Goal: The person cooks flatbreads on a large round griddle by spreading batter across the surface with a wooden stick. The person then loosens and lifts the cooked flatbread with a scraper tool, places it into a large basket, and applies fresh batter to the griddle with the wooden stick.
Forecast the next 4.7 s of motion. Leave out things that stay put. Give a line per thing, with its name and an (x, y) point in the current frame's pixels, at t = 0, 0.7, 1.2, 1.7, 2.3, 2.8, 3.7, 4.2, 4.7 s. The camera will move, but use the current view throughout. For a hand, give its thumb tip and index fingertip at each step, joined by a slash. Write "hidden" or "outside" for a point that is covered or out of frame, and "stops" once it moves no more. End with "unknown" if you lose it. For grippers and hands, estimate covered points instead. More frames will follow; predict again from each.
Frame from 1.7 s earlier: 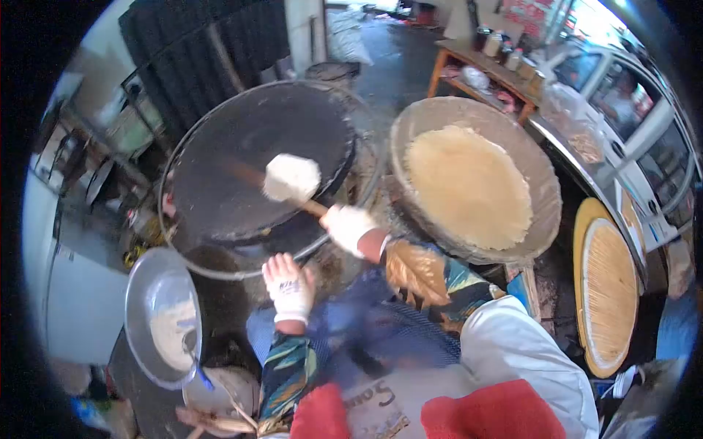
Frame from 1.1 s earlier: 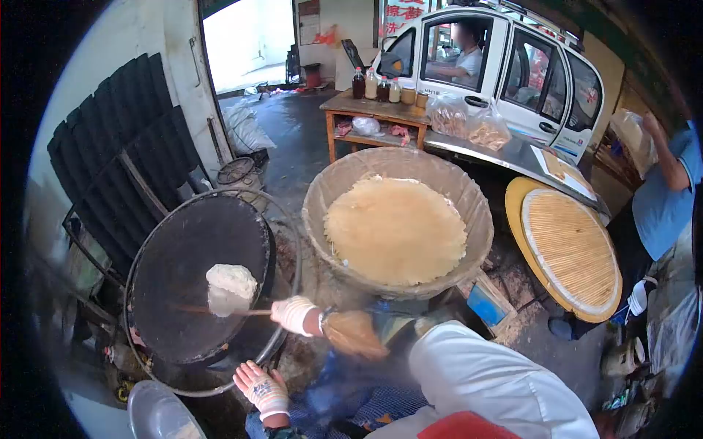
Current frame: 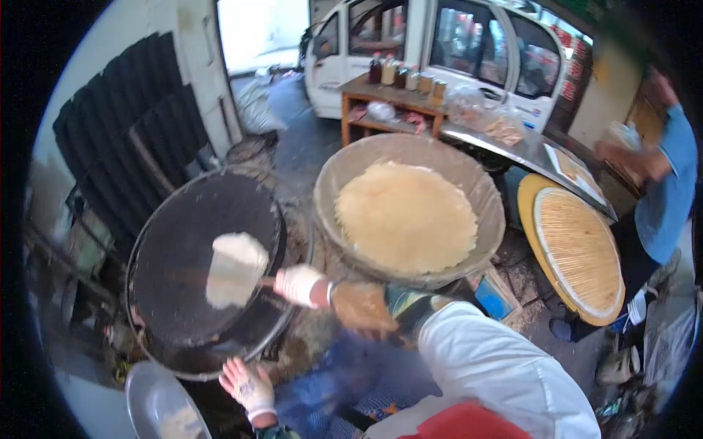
long wooden spreading stick: (228, 278) (243, 255) (227, 289) (241, 255) (222, 275) (238, 251) (236, 287) (229, 271) (235, 256)
large round griddle with ring rail: (205, 259) (207, 260) (204, 263) (201, 264) (199, 266) (196, 268) (192, 274) (195, 267) (195, 268)
left hand: (260, 371)/(236, 359) (238, 380)/(214, 372) (254, 375)/(228, 365) (238, 378)/(216, 371) (227, 379)/(205, 370) (242, 378)/(221, 370) (253, 371)/(230, 362) (249, 377)/(226, 367) (226, 383)/(205, 374)
right hand: (287, 286)/(292, 286) (292, 273)/(297, 272) (284, 285)/(290, 281) (279, 270)/(288, 269) (281, 283)/(291, 281) (284, 267)/(295, 268) (287, 289)/(298, 285) (282, 279)/(294, 273) (282, 269)/(294, 267)

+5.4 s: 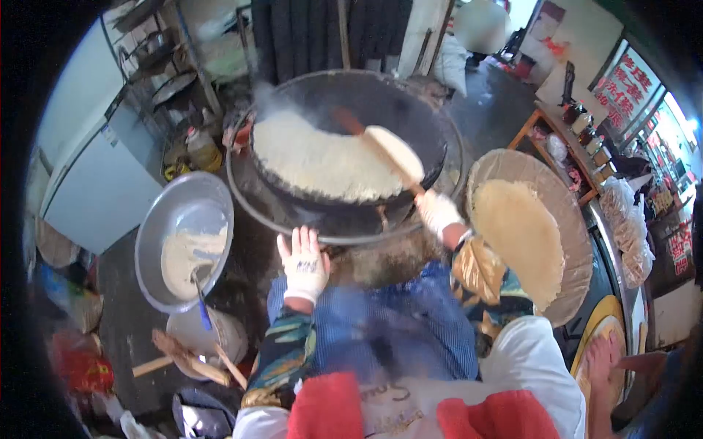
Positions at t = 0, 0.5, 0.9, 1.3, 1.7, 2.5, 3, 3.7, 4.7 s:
long wooden spreading stick: (380, 153) (397, 161) (394, 153) (381, 171) (400, 168) (394, 154) (366, 176) (407, 164) (409, 164)
large round griddle with ring rail: (348, 139) (355, 134) (356, 136) (361, 135) (353, 137) (345, 140) (342, 140) (335, 167) (357, 136)
left hand: (324, 256)/(310, 232) (303, 247)/(290, 226) (285, 238)/(274, 220) (318, 242)/(309, 225) (337, 261)/(325, 233) (298, 243)/(285, 224) (323, 250)/(309, 227) (314, 251)/(304, 231) (342, 258)/(332, 234)
right hand: (416, 205)/(425, 208) (428, 206)/(434, 210) (427, 198)/(434, 204) (422, 212)/(428, 217) (425, 203)/(433, 209) (426, 195)/(435, 200) (420, 215)/(430, 219) (430, 201)/(439, 206) (433, 202)/(438, 209)

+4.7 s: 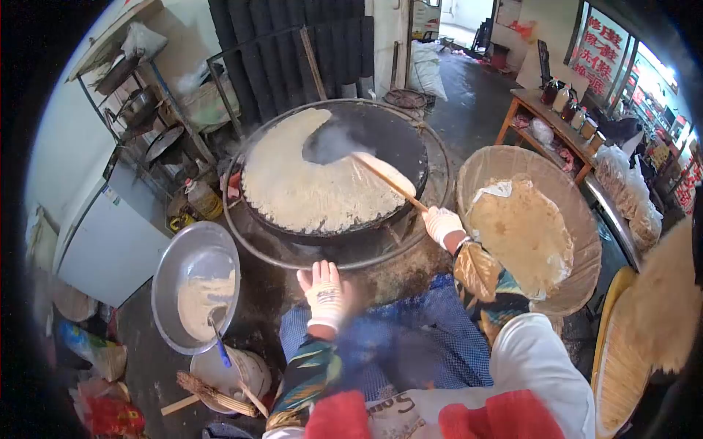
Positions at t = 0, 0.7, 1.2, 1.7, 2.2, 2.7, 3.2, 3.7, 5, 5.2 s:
long wooden spreading stick: (391, 183) (385, 181) (399, 180) (384, 197) (377, 181) (352, 205) (359, 191) (382, 177) (369, 180) (388, 187)
large round griddle with ring rail: (334, 168) (328, 172) (341, 171) (346, 165) (337, 169) (321, 177) (324, 174) (332, 168) stops
left hand: (341, 284)/(327, 264) (312, 281)/(299, 263) (291, 276)/(279, 258) (344, 289)/(327, 266) (314, 283)/(300, 264) (338, 282)/(323, 264) (331, 286)/(316, 265) (311, 284)/(296, 264) (307, 284)/(293, 263) (295, 281)/(282, 262)
right hand: (420, 215)/(428, 221) (417, 213)/(426, 217) (427, 220)/(429, 224) (423, 226)/(427, 226) (413, 218)/(419, 221) (407, 236)/(417, 236) (411, 222)/(422, 225) (416, 216)/(424, 221) (407, 221)/(416, 224) (412, 217)/(421, 221)

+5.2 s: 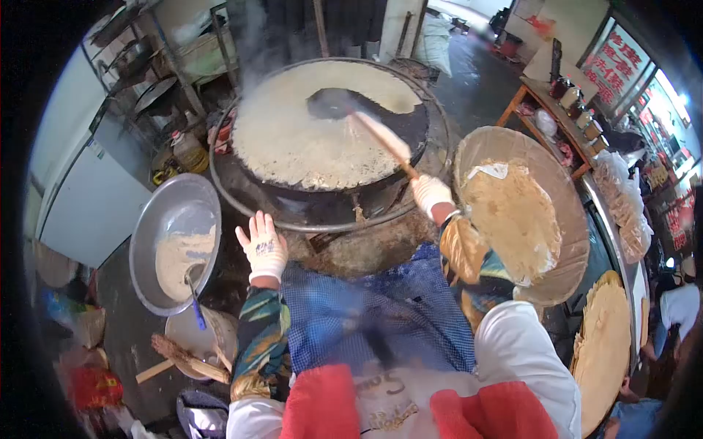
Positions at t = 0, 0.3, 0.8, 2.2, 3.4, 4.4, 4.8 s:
long wooden spreading stick: (387, 148) (388, 148) (370, 145) (356, 162) (344, 144) (353, 152) (367, 138)
left hand: (278, 238)/(267, 217) (318, 243)/(305, 221) (299, 247)/(285, 220) (284, 241)/(272, 218) (291, 242)/(275, 219) (308, 247)/(295, 222) (274, 236)/(260, 214)
right hand: (409, 182)/(417, 188) (411, 181)/(420, 187) (405, 187)/(415, 192) (415, 218)/(424, 218) (401, 190)/(410, 192) (406, 186)/(417, 191) (405, 174)/(416, 180)

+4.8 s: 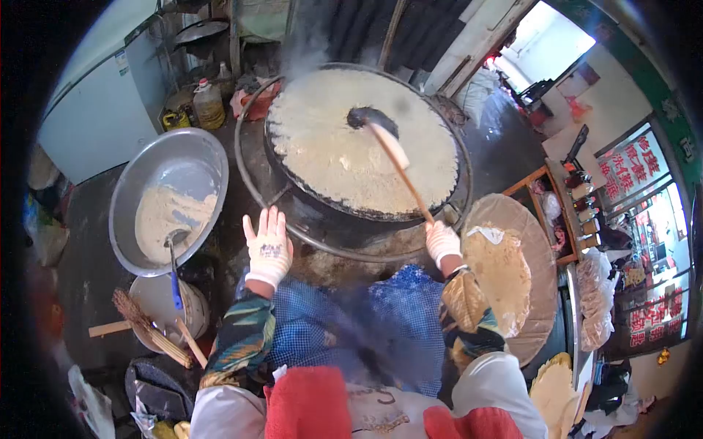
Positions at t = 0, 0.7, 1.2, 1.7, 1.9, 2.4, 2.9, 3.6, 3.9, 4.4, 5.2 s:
long wooden spreading stick: (403, 176) (410, 176) (385, 189) (404, 168) (412, 176) (394, 178) (370, 162) (389, 213) (390, 204) (381, 187) (382, 177)
large round griddle with ring rail: (362, 140) (365, 148) (362, 152) (353, 151) (352, 154) (361, 150) stops
metal ladle with blue handle: (175, 270) (175, 270) (175, 270) (175, 270) (175, 270) (175, 270) (175, 270) (174, 263) (170, 262) (193, 199) (386, 161)
left hand: (286, 241)/(279, 214) (323, 254)/(320, 244) (261, 213)/(263, 213) (230, 168)/(237, 165) (233, 160)/(241, 153) (249, 194)/(245, 191) (365, 324)/(369, 299) (179, 294)/(167, 280) (172, 288)/(162, 273) (202, 244)/(182, 225) (384, 191)/(376, 177)
right hand: (426, 224)/(432, 231) (435, 227)/(441, 232) (432, 236)/(438, 239) (421, 218)/(418, 234) (423, 235)/(421, 225) (396, 225)/(395, 216) (363, 214)/(365, 206) (377, 263)/(382, 252) (374, 256)/(376, 244) (366, 240)/(367, 230) (362, 230)/(363, 219)

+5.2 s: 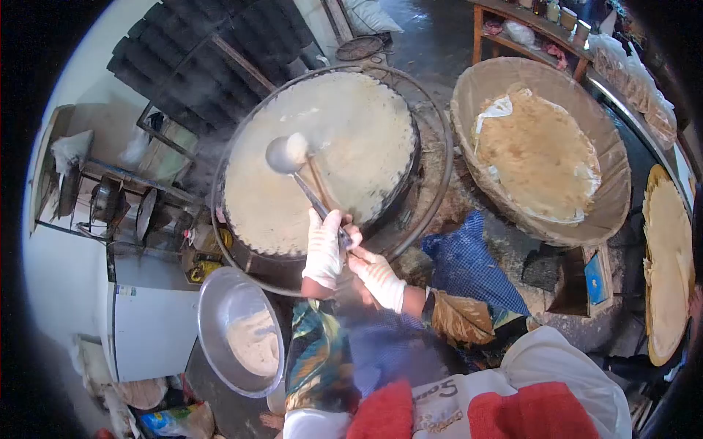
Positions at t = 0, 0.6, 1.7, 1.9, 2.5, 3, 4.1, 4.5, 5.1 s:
long wooden spreading stick: (327, 198) (323, 205) (311, 195) (286, 240) (341, 191) (322, 210) (332, 209) (366, 112) (373, 97)
metal ladle with blue handle: (308, 192) (238, 306) (260, 342) (261, 327) (268, 340) (274, 349) (274, 349) (274, 349) hidden
left hand: (335, 213)/(324, 202) (241, 329)/(248, 327) (261, 347)/(250, 337) (260, 325)/(249, 314) (276, 295)/(271, 281) (357, 288)/(347, 279) (375, 287)/(364, 273) (325, 296)/(320, 291) (259, 283)/(261, 283)
right hand: (352, 258)/(351, 242) (378, 231)/(368, 219) (366, 237)/(358, 221) (335, 275)/(327, 261) (382, 233)/(375, 218) (395, 256)/(375, 234) (413, 226)/(392, 211) (423, 138)/(411, 127) (417, 129)/(409, 120)

